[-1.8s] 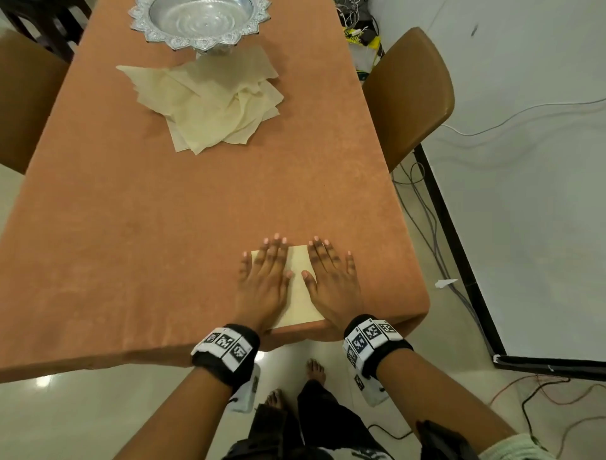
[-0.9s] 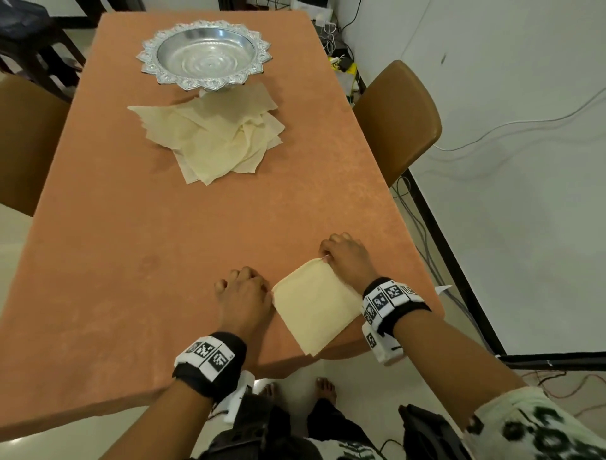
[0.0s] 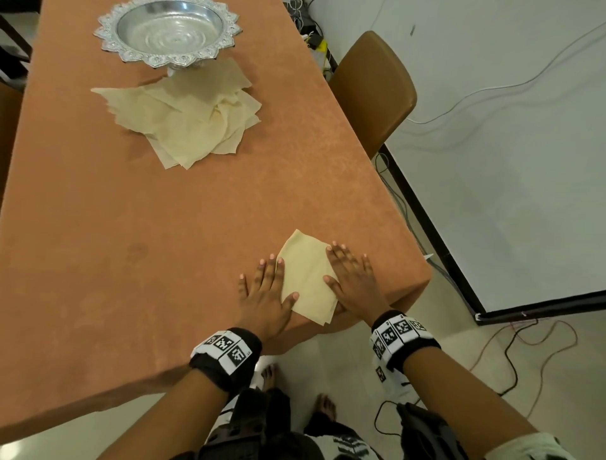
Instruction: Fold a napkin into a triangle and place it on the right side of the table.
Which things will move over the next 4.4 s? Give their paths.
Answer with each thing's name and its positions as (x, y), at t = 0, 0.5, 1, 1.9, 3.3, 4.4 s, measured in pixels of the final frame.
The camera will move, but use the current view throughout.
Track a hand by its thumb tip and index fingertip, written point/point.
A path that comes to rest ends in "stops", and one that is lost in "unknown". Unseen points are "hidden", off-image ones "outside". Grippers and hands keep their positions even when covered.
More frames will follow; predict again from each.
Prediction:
folded pale yellow napkin: (307, 275) (309, 276) (308, 269) (309, 279) (319, 264) (315, 265)
left hand: (296, 291)/(277, 257) (260, 282)/(235, 264) (288, 295)/(272, 267) (287, 320)/(278, 303) (316, 294)/(301, 265) (288, 307)/(281, 297)
right hand: (327, 277)/(329, 247) (331, 326)/(325, 291) (334, 281)/(323, 257) (326, 276)/(321, 275) (335, 243)/(340, 244) (358, 266)/(355, 249)

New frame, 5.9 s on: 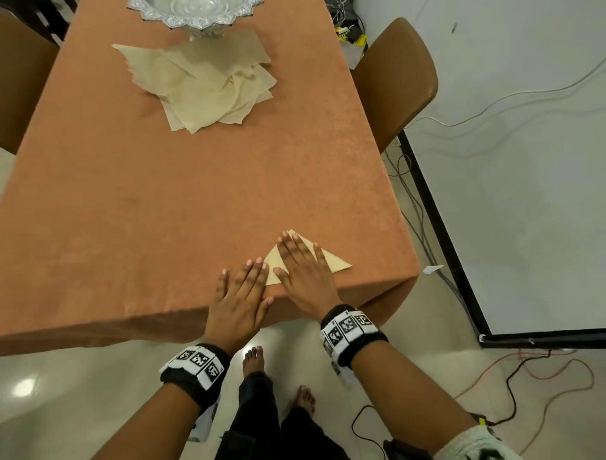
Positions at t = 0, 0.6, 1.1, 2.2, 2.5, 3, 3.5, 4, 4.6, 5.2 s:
folded pale yellow napkin: (301, 260) (317, 258) (294, 261) (295, 260) (301, 259) (303, 250) (303, 190) (318, 129) (319, 152) (322, 163)
left hand: (269, 298)/(262, 272) (310, 252)/(301, 223) (257, 259)/(238, 236) (263, 271)/(256, 246) (275, 240)/(274, 227) (296, 228)/(294, 224) (300, 178)/(301, 171) (299, 128)/(295, 125) (298, 151)/(292, 154) (294, 154)/(292, 158)
right hand: (278, 266)/(281, 238) (333, 253)/(336, 227) (333, 252)/(337, 227) (328, 253)/(335, 225) (348, 258)/(348, 245) (349, 244)/(347, 246) (326, 180)/(341, 181) (328, 127)/(330, 123) (331, 167)/(341, 167) (351, 170)/(352, 169)

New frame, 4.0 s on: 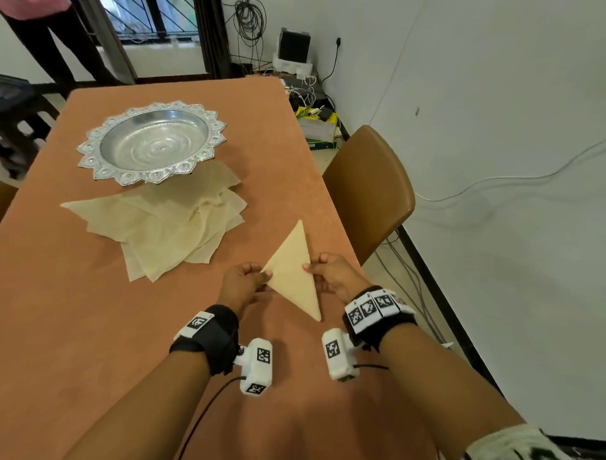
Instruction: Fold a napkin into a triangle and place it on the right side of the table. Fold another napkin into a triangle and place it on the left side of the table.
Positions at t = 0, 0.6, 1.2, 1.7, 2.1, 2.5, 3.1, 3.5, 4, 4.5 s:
folded pale yellow napkin: (293, 271) (297, 286) (301, 306) (297, 303) (320, 284) stops
thin cream square napkin: hidden hidden hidden hidden hidden (159, 219) (162, 216) (154, 213) (146, 203) (139, 198)
left hand: (271, 273)/(266, 272) (274, 288)/(268, 291) (268, 301)/(266, 305) (286, 328)/(278, 299) (166, 273)/(158, 261) (142, 271)/(149, 249) (140, 271)/(148, 246) (150, 273)/(148, 246) (149, 272)/(148, 246) (101, 208)/(110, 205)
right hand: (303, 267)/(305, 264) (312, 307)/(323, 304) (335, 313)/(336, 309) (315, 320)/(303, 291) (234, 236)/(225, 237) (174, 233)/(187, 208) (187, 235)/(187, 233) (183, 216)/(185, 210) (194, 206)/(194, 204) (191, 201)/(194, 200)

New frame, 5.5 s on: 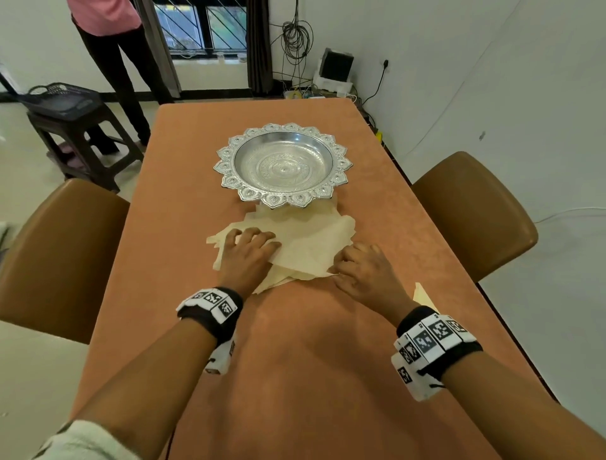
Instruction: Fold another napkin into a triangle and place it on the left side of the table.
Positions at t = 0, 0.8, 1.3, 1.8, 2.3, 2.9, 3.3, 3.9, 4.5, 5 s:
thin cream square napkin: (298, 245) (329, 317) (336, 422) outside outside outside (317, 435) (298, 364) outside outside
left hand: (261, 268)/(271, 252) (254, 369)/(266, 362) outside outside (289, 428)/(276, 373) (259, 389)/(257, 381) (245, 345)/(236, 357) (221, 318)/(208, 313) outside outside
right hand: (334, 273)/(336, 273) (386, 365)/(379, 359) (419, 459)/(416, 454) outside (348, 426)/(350, 367) (362, 394)/(363, 378) (354, 344)/(354, 331) (363, 300)/(366, 300) outside outside

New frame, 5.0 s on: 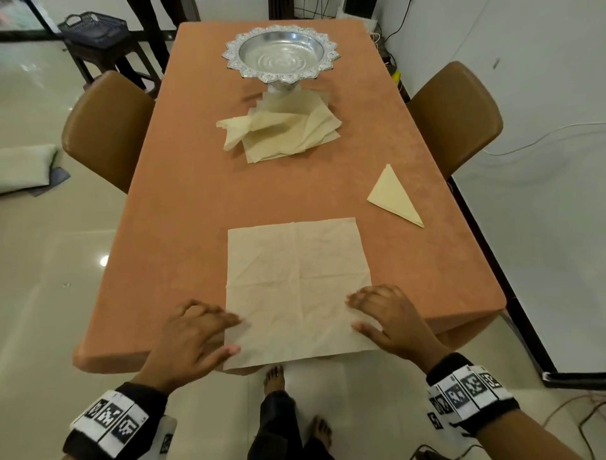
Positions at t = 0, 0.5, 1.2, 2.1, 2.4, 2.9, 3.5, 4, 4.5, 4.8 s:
thin cream square napkin: (297, 289) (297, 286) (299, 287) (291, 204) (304, 259) (308, 276) (305, 288) (297, 267) (302, 277) (306, 285)
left hand: (237, 336)/(241, 320) (272, 302)/(257, 269) (251, 238)/(249, 226) (241, 225)/(243, 221) (257, 308)/(249, 312) (290, 284)/(280, 256) (294, 284)/(275, 253) (284, 246)/(267, 221) (288, 294)/(273, 261) (294, 299)/(277, 271)
right hand: (352, 320)/(346, 303) (328, 296)/(332, 264) (338, 227)/(333, 220) (343, 226)/(344, 227) (352, 313)/(350, 313) (327, 277)/(332, 256) (319, 275)/(329, 243) (316, 243)/(326, 218) (322, 289)/(332, 262) (326, 285)/(332, 255)

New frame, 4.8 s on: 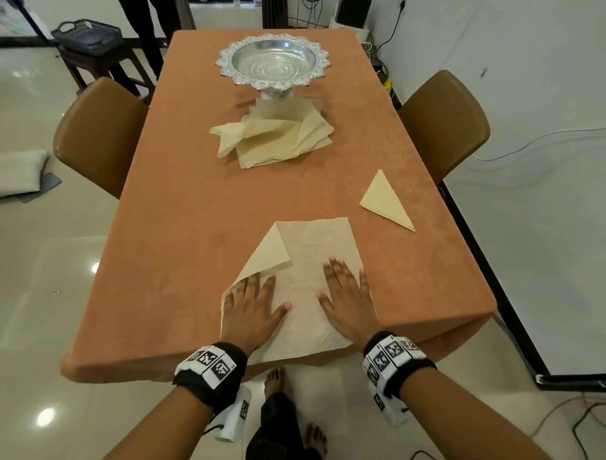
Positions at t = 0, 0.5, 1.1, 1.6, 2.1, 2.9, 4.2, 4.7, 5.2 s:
thin cream square napkin: (300, 289) (288, 287) (295, 289) (303, 292) (307, 291) (306, 292) (294, 274) stops
left hand: (288, 304)/(271, 276) (241, 245)/(221, 229) (283, 270)/(272, 247) (279, 267)/(269, 245) (285, 258)/(274, 235) (293, 263)/(277, 240) (289, 312)/(282, 287) (292, 300)/(285, 273) (269, 300)/(253, 273)
right hand: (320, 290)/(326, 259) (307, 273)/(316, 248) (307, 265)/(315, 240) (344, 243)/(359, 224) (340, 246)/(351, 227) (339, 247)/(352, 229) (301, 313)/(311, 288) (327, 295)/(334, 268) (337, 298)/(346, 268)

